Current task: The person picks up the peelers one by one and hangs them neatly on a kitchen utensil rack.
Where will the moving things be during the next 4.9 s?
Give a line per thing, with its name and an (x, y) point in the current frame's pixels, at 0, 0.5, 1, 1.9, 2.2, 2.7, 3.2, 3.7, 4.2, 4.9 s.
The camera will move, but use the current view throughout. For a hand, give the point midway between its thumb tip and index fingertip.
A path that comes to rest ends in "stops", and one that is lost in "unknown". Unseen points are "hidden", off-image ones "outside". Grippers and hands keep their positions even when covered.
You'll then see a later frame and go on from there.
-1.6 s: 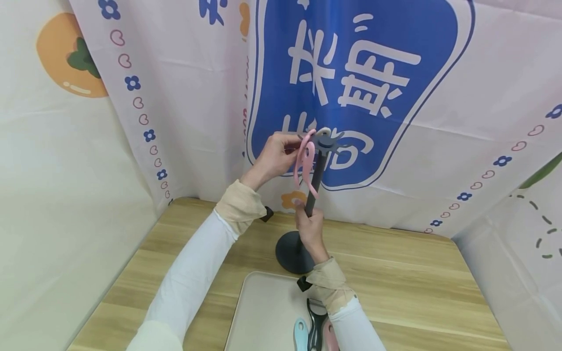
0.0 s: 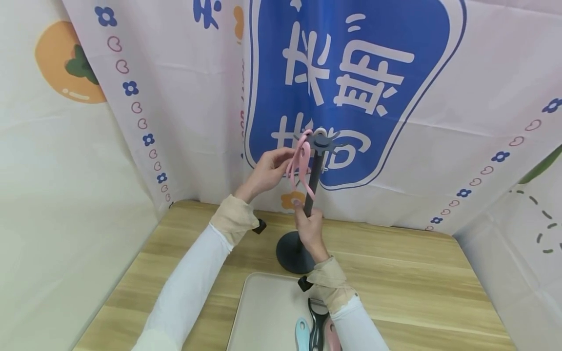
light blue peeler: hidden (346, 337) (346, 337) (351, 338) (351, 336) (348, 317) (343, 273) (335, 243) (325, 200) (315, 171)
left hand: (290, 158) (285, 176) (304, 200) (307, 213) stops
right hand: (291, 212) (289, 213) (292, 228) (337, 329) (337, 332) (342, 312) (337, 273) (329, 244) (318, 208) (306, 180)

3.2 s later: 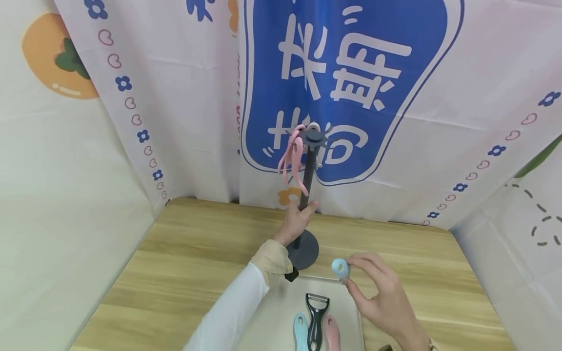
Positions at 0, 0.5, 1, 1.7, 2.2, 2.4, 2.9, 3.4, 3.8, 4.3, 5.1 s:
light blue peeler: (341, 269) (332, 239) (321, 197) (312, 167) stops
pink peeler: (332, 337) (332, 337) (332, 337) (332, 337) (332, 337) (332, 337) (332, 337) (332, 337) (332, 330) (335, 319) (340, 300)
right hand: (334, 269) (326, 240) (316, 204) (303, 176) (301, 174) (300, 176) (308, 198) (312, 266) (312, 324) unknown

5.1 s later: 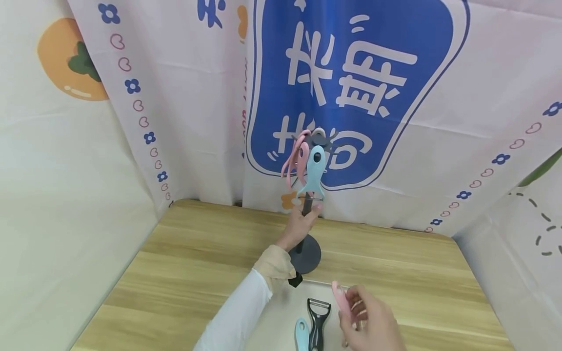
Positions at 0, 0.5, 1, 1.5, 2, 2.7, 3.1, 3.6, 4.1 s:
pink peeler: (343, 305) (349, 244) (345, 199) (339, 172) (336, 168) (331, 170) stops
right hand: (332, 307) (339, 245) (337, 202) (332, 178) (329, 174) (323, 179) (329, 200) (318, 258) (306, 330)

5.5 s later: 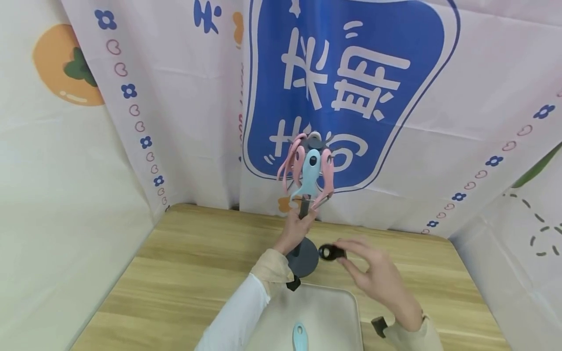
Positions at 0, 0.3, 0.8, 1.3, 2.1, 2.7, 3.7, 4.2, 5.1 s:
black peeler: (334, 253) (349, 209) (347, 168) (337, 168) (333, 171) stops
light blue peeler: (300, 340) (300, 340) (300, 340) (300, 340) (300, 340) (300, 340) (297, 340) (314, 304) (345, 235)
right hand: (328, 252) (341, 209) (340, 168) (334, 169) (330, 174) (329, 200) outside unknown

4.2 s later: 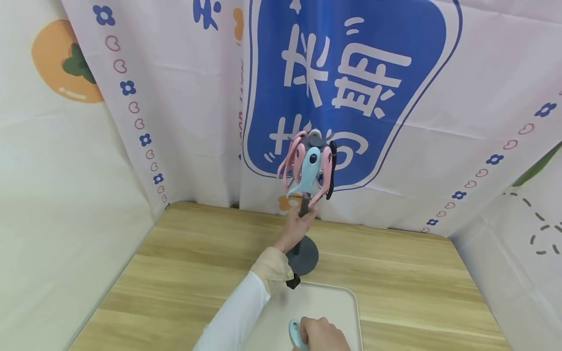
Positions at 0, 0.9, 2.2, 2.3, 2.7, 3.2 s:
light blue peeler: (314, 301) (345, 233) (339, 150) (341, 149) (334, 147) (333, 147)

